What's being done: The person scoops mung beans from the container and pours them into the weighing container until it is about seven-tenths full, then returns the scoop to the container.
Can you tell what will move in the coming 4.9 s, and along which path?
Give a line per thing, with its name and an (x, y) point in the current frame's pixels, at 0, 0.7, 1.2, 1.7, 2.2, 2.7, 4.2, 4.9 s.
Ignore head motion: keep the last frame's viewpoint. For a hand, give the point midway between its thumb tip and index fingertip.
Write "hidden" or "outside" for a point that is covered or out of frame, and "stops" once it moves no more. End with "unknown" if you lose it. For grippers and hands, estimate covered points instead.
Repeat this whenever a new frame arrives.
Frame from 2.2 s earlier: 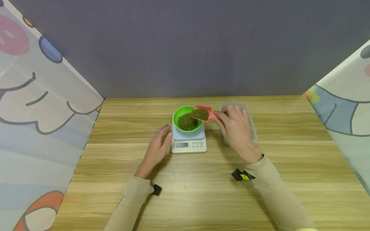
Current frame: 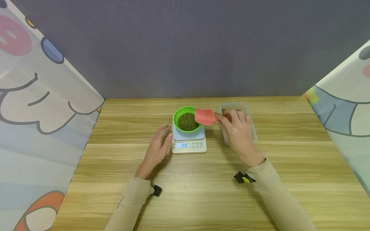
red plastic scoop: (209, 117) (236, 119) (244, 125) (244, 128) (245, 130) (242, 127) (238, 122) (237, 121)
right hand: (216, 118) (246, 122) (254, 129) (254, 132) (253, 133) (249, 130) (242, 125) (242, 124)

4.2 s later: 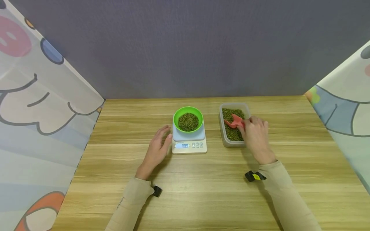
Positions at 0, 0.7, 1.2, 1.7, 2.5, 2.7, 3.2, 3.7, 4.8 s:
red plastic scoop: (238, 122) (238, 121) (238, 122) (239, 122) (242, 122) (242, 122) (241, 119) (229, 115) (207, 115)
right hand: (243, 125) (242, 124) (243, 127) (246, 128) (249, 129) (250, 129) (250, 125) (238, 121) (213, 117)

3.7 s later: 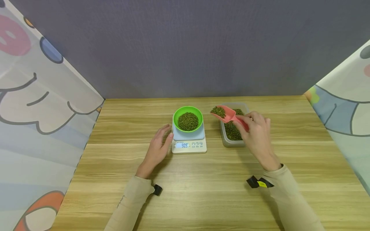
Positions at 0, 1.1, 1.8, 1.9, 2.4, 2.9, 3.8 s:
red plastic scoop: (228, 115) (207, 114) (204, 115) (204, 115) (203, 115) (206, 115) (225, 119)
right hand: (238, 121) (213, 117) (210, 115) (210, 116) (212, 113) (215, 114) (235, 121)

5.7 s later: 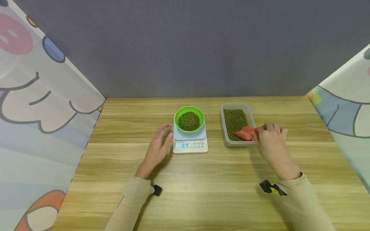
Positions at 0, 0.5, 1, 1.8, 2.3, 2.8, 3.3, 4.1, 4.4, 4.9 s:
red plastic scoop: (248, 133) (246, 129) (243, 125) (240, 122) (240, 121) (239, 122) (242, 122) (243, 124) (243, 122) (243, 116)
right hand: (258, 135) (255, 132) (251, 128) (246, 126) (245, 124) (245, 127) (249, 128) (251, 130) (251, 129) (251, 122)

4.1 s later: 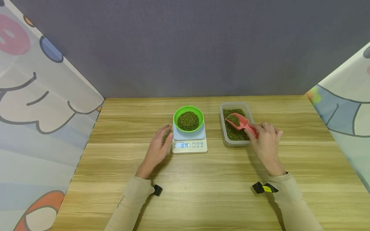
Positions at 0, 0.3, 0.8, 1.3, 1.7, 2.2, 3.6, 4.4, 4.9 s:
red plastic scoop: (243, 123) (243, 122) (242, 116) (226, 113) (216, 116) (210, 117) (208, 115) (222, 117) (241, 119)
right hand: (250, 129) (251, 129) (251, 122) (236, 120) (225, 119) (217, 118) (215, 113) (232, 120) (252, 123)

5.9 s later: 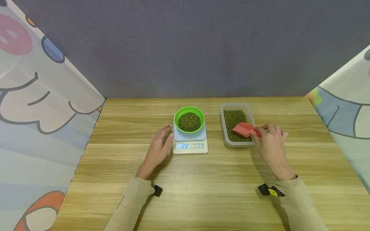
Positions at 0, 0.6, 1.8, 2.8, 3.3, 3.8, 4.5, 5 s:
red plastic scoop: (247, 130) (242, 127) (239, 122) (239, 121) (241, 122) (244, 122) (242, 118) (224, 114)
right hand: (256, 133) (251, 129) (245, 124) (246, 125) (249, 126) (252, 128) (250, 124) (234, 119)

